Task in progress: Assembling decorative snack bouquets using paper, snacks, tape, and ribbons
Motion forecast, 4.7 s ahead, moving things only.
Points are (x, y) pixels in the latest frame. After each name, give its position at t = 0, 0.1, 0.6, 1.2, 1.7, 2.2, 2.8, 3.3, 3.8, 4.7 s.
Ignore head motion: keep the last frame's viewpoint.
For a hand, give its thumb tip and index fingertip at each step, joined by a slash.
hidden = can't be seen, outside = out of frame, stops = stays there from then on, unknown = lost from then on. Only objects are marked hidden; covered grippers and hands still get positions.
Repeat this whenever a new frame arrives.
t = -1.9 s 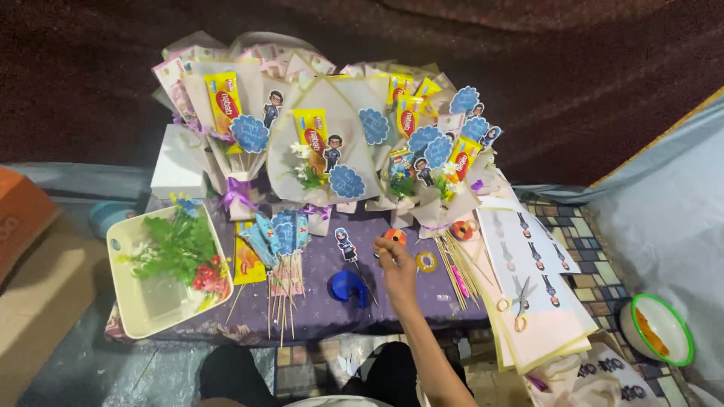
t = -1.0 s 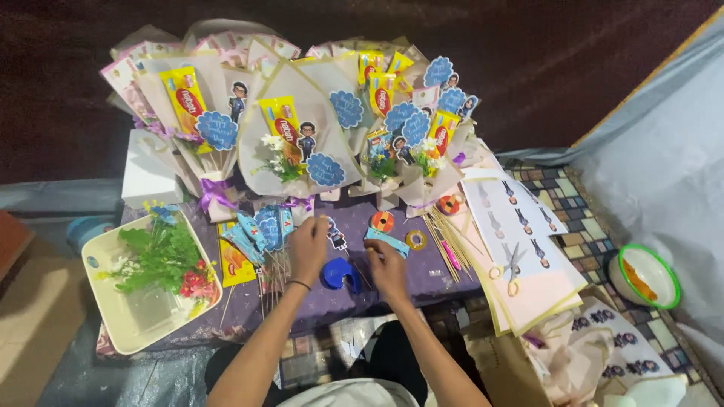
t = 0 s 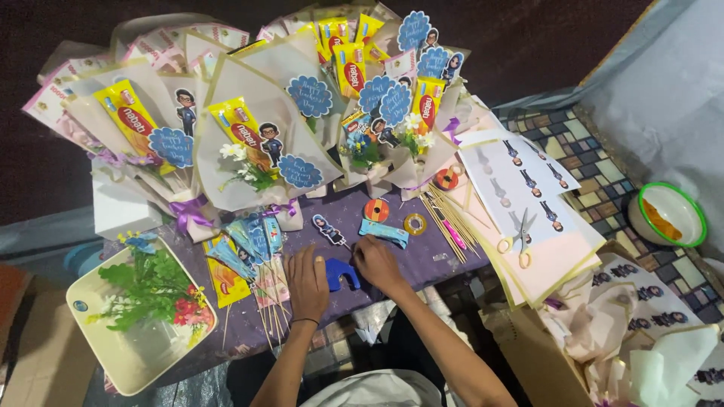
cartoon figure cutout on a stick: (329, 231) (329, 231) (271, 241) (255, 235) stops
blue tape dispenser: (340, 272) (337, 272) hidden hidden (340, 273) (338, 272) (339, 250) (370, 252) (402, 254) (381, 258)
light blue snack packet: (384, 233) (384, 233) (384, 233) (384, 233) (374, 234) (369, 239) (367, 233) (393, 231) (371, 241) (332, 253)
left hand: (320, 258)/(317, 245) (316, 256)/(313, 246) (320, 268)/(315, 253) (322, 261)/(314, 247) (326, 261)/(322, 251) (351, 280)/(330, 250) (350, 247)/(325, 231) (369, 253)/(363, 234) (353, 242)/(358, 244) (323, 250)/(328, 252)
right hand: (356, 257)/(359, 255) (357, 257)/(360, 256) (301, 273)/(303, 269) (326, 252)/(326, 249) (382, 242)/(384, 232) (381, 233)/(372, 236) (369, 235)/(369, 234) (388, 240)/(386, 233) (401, 239)/(406, 221) (452, 238)/(454, 235)

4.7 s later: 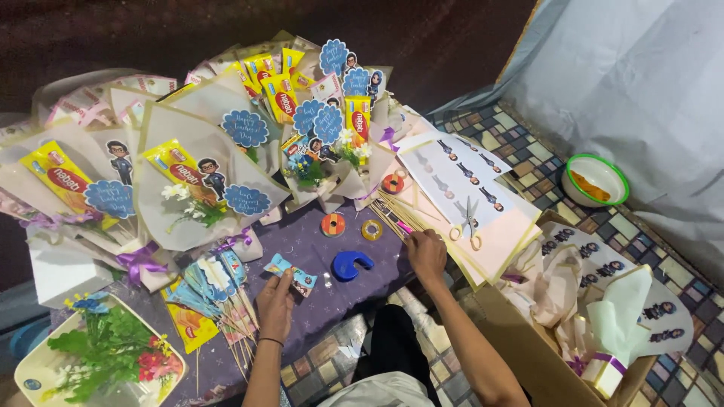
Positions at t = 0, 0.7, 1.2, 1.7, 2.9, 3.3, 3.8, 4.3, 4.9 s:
light blue snack packet: (291, 275) (292, 283) (290, 278) (295, 282) (305, 287) (312, 289) (323, 272) stops
wooden skewer: (391, 222) (322, 247) (326, 253) (322, 289) (301, 314) (305, 304) (310, 291) (310, 282) (311, 282)
left hand: (286, 275)/(292, 276) (291, 280)/(289, 284) (287, 279)/(287, 278) (294, 284)/(289, 268) (300, 287)/(298, 268) (307, 289)/(302, 273) (315, 298)/(311, 285) (311, 291)/(307, 289) (309, 293)/(307, 290)
right hand: (411, 240)/(412, 237) (352, 266)/(346, 265) (337, 279)/(329, 254) (333, 267)/(332, 276) (315, 259)/(312, 255) (315, 259)/(316, 260) (329, 245)/(329, 245) stops

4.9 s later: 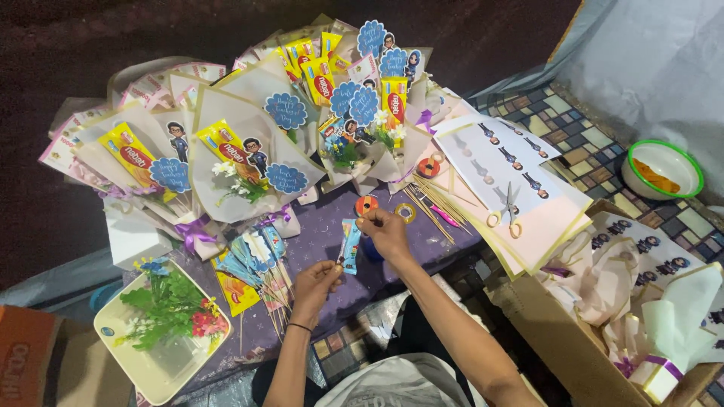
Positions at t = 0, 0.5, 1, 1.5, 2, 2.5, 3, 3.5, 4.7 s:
light blue snack packet: (350, 246) (350, 244) (355, 239) (347, 246) (338, 256) (337, 254) (340, 250) (334, 267) (334, 278)
wooden skewer: (339, 258) (336, 264) (340, 257) hidden hidden hidden hidden (333, 290) (339, 305)
left hand: (338, 268)/(336, 266) (338, 264)/(335, 258) (338, 260)/(345, 252) (330, 269)/(335, 272) (326, 279)/(328, 283) (327, 286)/(331, 284) (325, 279)/(335, 277) (331, 261)/(330, 235) (348, 258)/(356, 247)
right hand: (358, 224)/(359, 223) (360, 220)/(363, 218) (371, 219)/(372, 218) (365, 223)/(364, 221) (357, 231)/(353, 225) (359, 228)/(363, 230) (363, 224)/(371, 229) (351, 235)/(356, 237) (346, 245)/(344, 245)

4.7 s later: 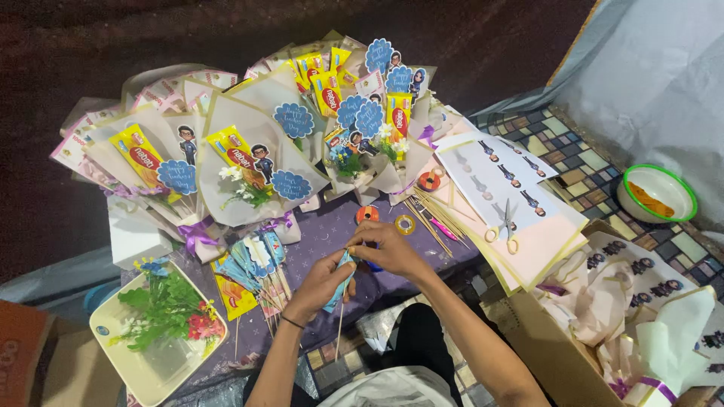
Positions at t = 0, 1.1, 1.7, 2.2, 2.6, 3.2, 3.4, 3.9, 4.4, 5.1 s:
light blue snack packet: (338, 283) (338, 284) (342, 281) (335, 288) (338, 292) (334, 278) (333, 280) (330, 277) (327, 268) (334, 288)
wooden skewer: (342, 310) (342, 312) (340, 317) (344, 312) (348, 311) (332, 314) (328, 317) (326, 319) (324, 309) (334, 301)
left hand: (352, 264)/(359, 254) (336, 255)/(348, 250) (340, 259)/(349, 255) (341, 264)/(348, 255) (344, 265)/(351, 258) (345, 271)/(351, 268) (346, 272)/(350, 274) (345, 272)/(349, 272) (343, 263)/(347, 266) (341, 260)/(343, 262)
right hand: (351, 250)/(349, 251) (349, 252)/(352, 253) (349, 252)/(350, 253) (344, 257)/(350, 260) (344, 260)/(350, 260) (348, 265)/(354, 266) (349, 265)/(353, 266) (347, 263)/(350, 264) (347, 256)/(347, 256) (399, 253)/(395, 250)

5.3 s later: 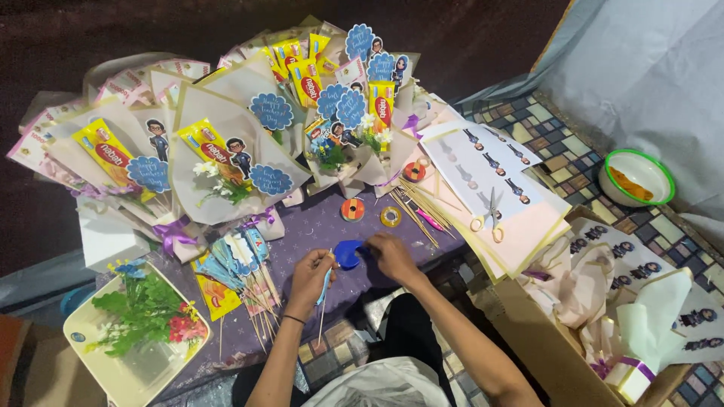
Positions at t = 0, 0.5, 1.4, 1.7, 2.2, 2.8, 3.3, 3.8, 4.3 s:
blue tape dispenser: (348, 253) (357, 245) (362, 248) (362, 247) (365, 245) hidden hidden hidden hidden
light blue snack packet: (325, 284) (343, 270) (343, 251) (343, 250) (344, 249) (348, 249) (346, 253) (345, 255) (336, 274)
wooden skewer: (324, 297) (345, 284) (348, 291) (346, 288) (344, 288) (343, 301) hidden hidden hidden
left hand: (332, 256)/(334, 257) (349, 244)/(351, 244) (352, 243)/(354, 246) (353, 243)/(353, 246) (355, 244)/(356, 246) (355, 242)/(358, 240) (354, 246)/(357, 242) (353, 251)/(353, 245) (343, 248)/(347, 251)
right hand: (372, 251)/(366, 248) (367, 258)/(360, 255) (370, 265)/(372, 264) (379, 260)/(378, 247) (376, 250)/(369, 248) (369, 243)/(365, 220) (359, 244)/(358, 235) (357, 242)/(358, 240) (350, 246)/(347, 240)

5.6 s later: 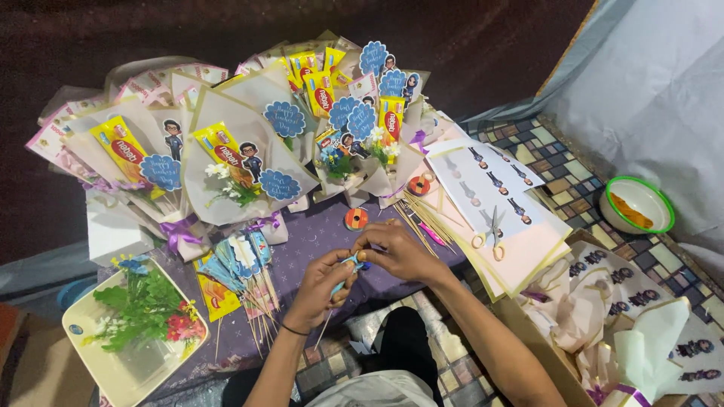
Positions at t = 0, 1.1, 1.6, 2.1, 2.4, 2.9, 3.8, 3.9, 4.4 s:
light blue snack packet: (344, 277) (352, 277) (352, 259) (343, 271) (344, 258) (348, 256) (341, 258) (342, 256) (344, 249)
wooden skewer: (329, 311) (330, 308) (330, 304) (329, 300) (336, 270) (334, 267) (323, 297) (328, 292) hidden
left hand: (349, 264)/(356, 256) (347, 277)/(349, 261) (359, 270)/(359, 257) (335, 267)/(363, 286) (336, 270)/(349, 262) (341, 274)/(353, 255) (324, 262)/(342, 248) (323, 262)/(336, 243) (334, 272)/(337, 249)
right hand: (356, 256)/(358, 256) (362, 267)/(360, 264) (364, 241)/(361, 238) (357, 250)/(355, 247) (363, 238)/(360, 234) (368, 234)/(362, 225) (366, 236)/(360, 230) (366, 234)/(362, 228) (369, 233)/(367, 228)

